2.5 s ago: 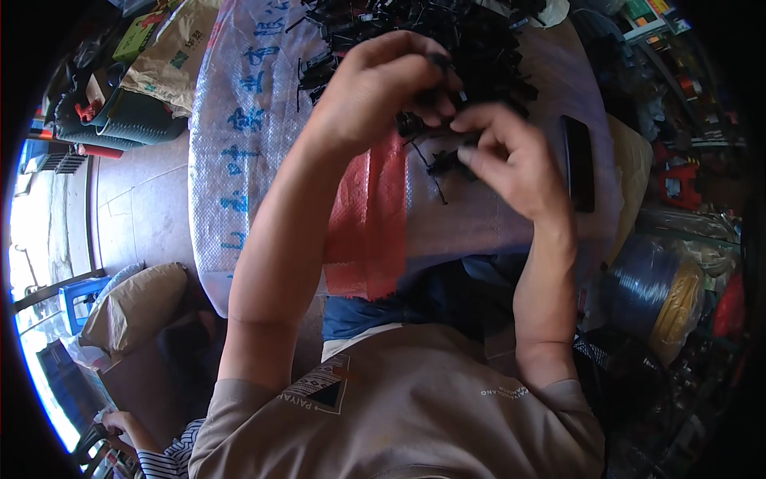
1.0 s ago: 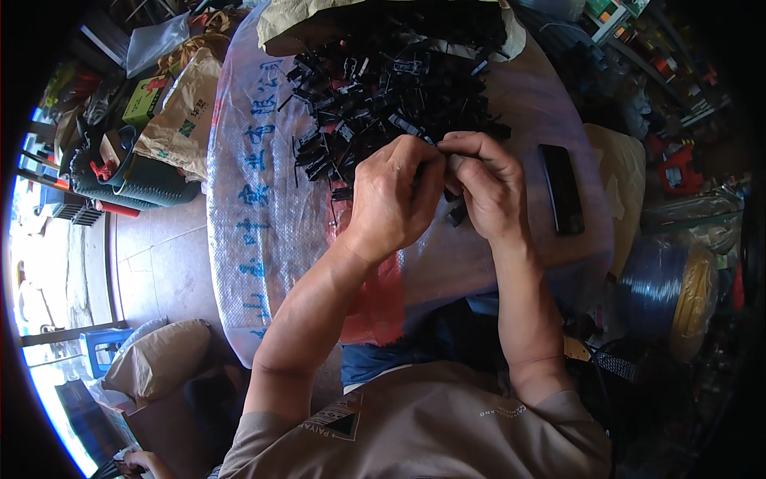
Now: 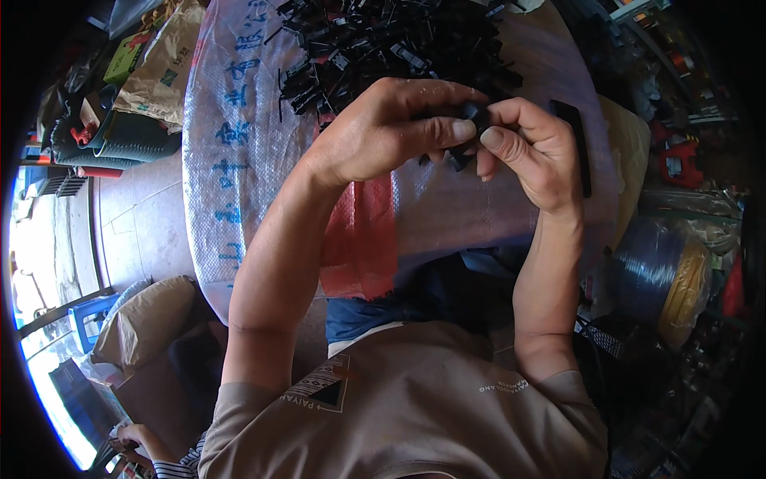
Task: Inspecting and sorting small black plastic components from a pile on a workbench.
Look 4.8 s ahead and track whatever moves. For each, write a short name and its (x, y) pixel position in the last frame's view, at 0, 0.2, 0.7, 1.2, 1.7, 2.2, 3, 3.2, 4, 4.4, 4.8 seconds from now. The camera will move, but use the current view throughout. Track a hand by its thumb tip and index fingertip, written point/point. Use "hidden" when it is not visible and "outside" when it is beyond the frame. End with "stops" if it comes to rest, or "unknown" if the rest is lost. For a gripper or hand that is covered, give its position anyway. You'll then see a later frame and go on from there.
handful of black plastic parts: hidden hidden (376, 94) (394, 78) hidden hidden (391, 79) (320, 73) hidden hidden (415, 127)
small black plastic component: hidden hidden (460, 157) (481, 85) (457, 80) (461, 86) (433, 77) hidden hidden hidden hidden
small black plastic component: hidden hidden hidden hidden hidden hidden hidden (391, 128) (461, 79) (453, 80) (463, 86)
left hand: (464, 133)/(473, 103) (465, 140)/(474, 109) (382, 49)/(420, 50) (434, 83)/(431, 70) (448, 93)/(447, 79) (451, 100)/(450, 88) (414, 79)/(424, 60) (300, 19)/(340, 11) (455, 95)/(439, 72) (446, 93)/(441, 83) (443, 75)/(446, 87)
right hand: (485, 127)/(477, 130) (482, 137)/(476, 145) (468, 167)/(454, 148) (511, 89)/(505, 65) (473, 93)/(464, 73) (477, 89)/(469, 76) (440, 98)/(434, 88) (401, 136)/(397, 106) (486, 76)/(474, 59) (470, 87)/(459, 69) (478, 91)/(467, 79)

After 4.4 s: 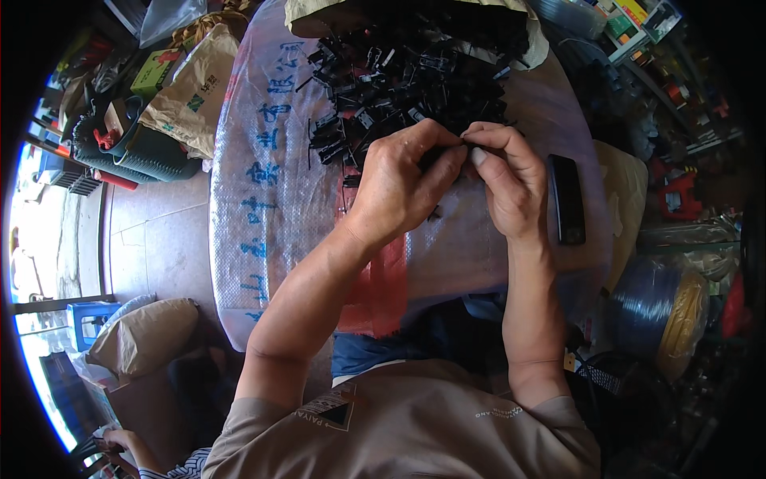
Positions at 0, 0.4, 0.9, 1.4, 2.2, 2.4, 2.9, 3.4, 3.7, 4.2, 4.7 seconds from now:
handful of black plastic parts: hidden (431, 187) (308, 148) (222, 129) hidden hidden hidden hidden hidden hidden hidden
small black plastic component: (464, 146) (473, 152) (483, 196) hidden hidden hidden hidden hidden hidden hidden hidden
small black plastic component: hidden hidden hidden hidden (456, 138) (455, 144) (462, 143) (438, 106) (458, 138) (414, 126) hidden
left hand: (458, 157)/(454, 148) (457, 143)/(459, 152) (478, 209)/(482, 181) (191, 105)/(190, 98) (456, 171)/(447, 163) (460, 171)/(449, 146) (453, 155)/(450, 142) (428, 118)/(438, 96) (450, 155)/(460, 124) (408, 143)/(419, 115) (351, 94)/(358, 93)
right hand: (479, 152)/(470, 136) (485, 156)/(477, 145) (494, 206)/(487, 200) (431, 137)/(429, 127) (468, 140)/(470, 120) (464, 149)/(464, 138) (474, 143)/(468, 131) (468, 170)/(467, 148) (468, 148)/(467, 144) (424, 134)/(420, 134) (416, 177)/(421, 156)

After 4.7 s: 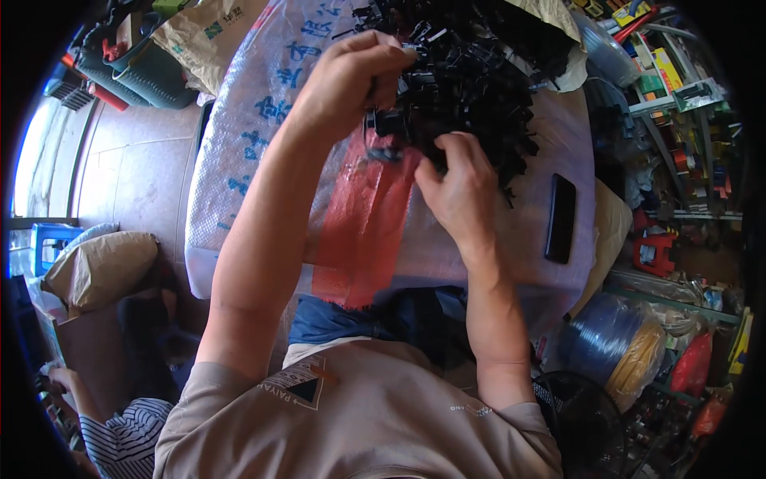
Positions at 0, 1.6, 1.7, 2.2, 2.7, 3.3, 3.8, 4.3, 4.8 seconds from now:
small black plastic component: (436, 156) (498, 140) (493, 147) (468, 110) hidden hidden hidden hidden hidden
small black plastic component: hidden hidden hidden hidden (497, 83) (496, 108) (488, 119) stops
left hand: (402, 55)/(408, 56) (488, 137)/(487, 128) (484, 159)/(488, 136) (458, 114)/(470, 102) (416, 70)/(420, 63) (472, 112)/(470, 76) (476, 130)/(464, 114) (480, 128)/(475, 123) (475, 123)/(483, 118)
right hand: (431, 156)/(443, 137) (503, 148)/(497, 141) (498, 158)/(493, 155) (493, 111)/(491, 100) (496, 87)/(502, 72) (517, 123)/(507, 98) (498, 127)/(483, 107) (490, 131)/(490, 114) (499, 138)/(498, 123)

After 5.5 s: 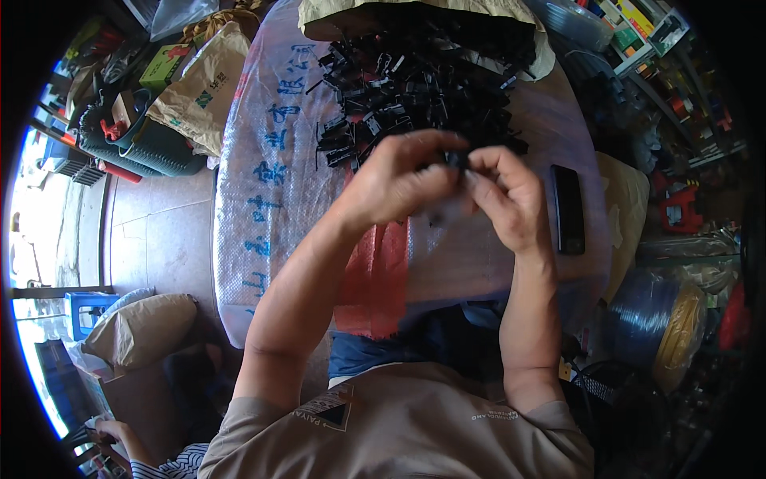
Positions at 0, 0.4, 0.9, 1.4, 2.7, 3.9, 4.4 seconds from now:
handful of black plastic parts: hidden (373, 153) (422, 158) (437, 160) (425, 153) (412, 147) (410, 148)
left hand: (445, 169)/(452, 147) (384, 106)/(398, 115) (454, 165)/(456, 136) (453, 166)/(452, 134) (450, 152)/(446, 141) (449, 158)/(436, 130) (440, 149)/(439, 139)
right hand: (468, 172)/(464, 163) (455, 129)/(458, 126) (467, 153)/(469, 135) (466, 162)/(464, 166) (467, 152)/(462, 138) (473, 121)/(468, 129) (461, 140)/(456, 125)

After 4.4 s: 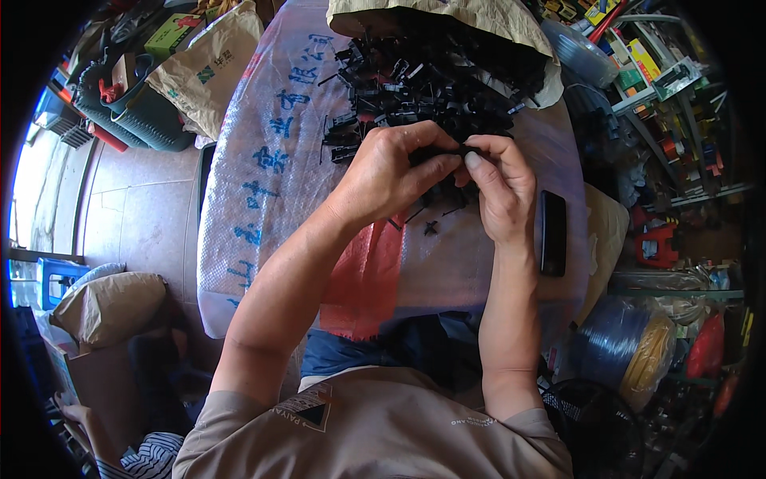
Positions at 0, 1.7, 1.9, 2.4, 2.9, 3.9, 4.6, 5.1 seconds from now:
handful of black plastic parts: (421, 156) (297, 97) (207, 91) hidden hidden hidden hidden hidden
small black plastic component: hidden hidden hidden (470, 124) (457, 131) (453, 150) (449, 155) (363, 122)
left hand: (451, 162)/(450, 151) (278, 61)/(296, 49) (197, 76)/(200, 65) (429, 134)/(432, 101) (431, 155)/(436, 106) (446, 162)/(441, 155) (441, 166)/(442, 143) (364, 96)/(385, 89)
right hand: (471, 156)/(468, 141) (472, 163)/(471, 145) (484, 155)/(484, 136) (502, 129)/(490, 115) (487, 138)/(478, 128) (463, 159)/(457, 149) (457, 164)/(452, 165) (430, 180)/(430, 159)

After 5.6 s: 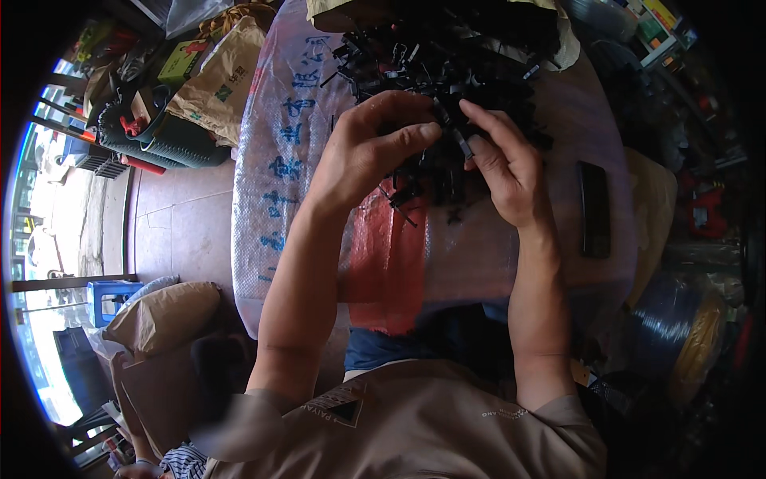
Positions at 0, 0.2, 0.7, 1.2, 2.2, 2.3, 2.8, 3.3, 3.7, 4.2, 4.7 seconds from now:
small black plastic component: hidden hidden hidden hidden hidden hidden hidden hidden (365, 123) (347, 136) hidden
small black plastic component: (455, 126) (462, 133) (471, 124) (465, 130) (465, 135) (466, 138) (471, 129) (465, 150) hidden hidden hidden
small black plastic component: hidden hidden hidden hidden hidden hidden hidden hidden hidden (450, 169) (466, 135)
left hand: (430, 131)/(429, 111) (453, 152)/(439, 116) (460, 156)/(437, 108) (457, 145)/(452, 128) (459, 150)/(453, 140) (457, 150)/(455, 141) (450, 124)/(458, 127) (460, 168)/(458, 138) (367, 91)/(393, 75) (357, 94)/(363, 94) (465, 156)/(452, 128)
right hand: (464, 143)/(463, 114) (479, 141)/(474, 120) (493, 131)/(489, 110) (477, 139)/(468, 116) (478, 141)/(469, 126) (479, 144)/(470, 128) (480, 152)/(473, 134) (473, 160)/(469, 159) (442, 181)/(434, 169) (460, 165)/(450, 151) (489, 133)/(477, 118)

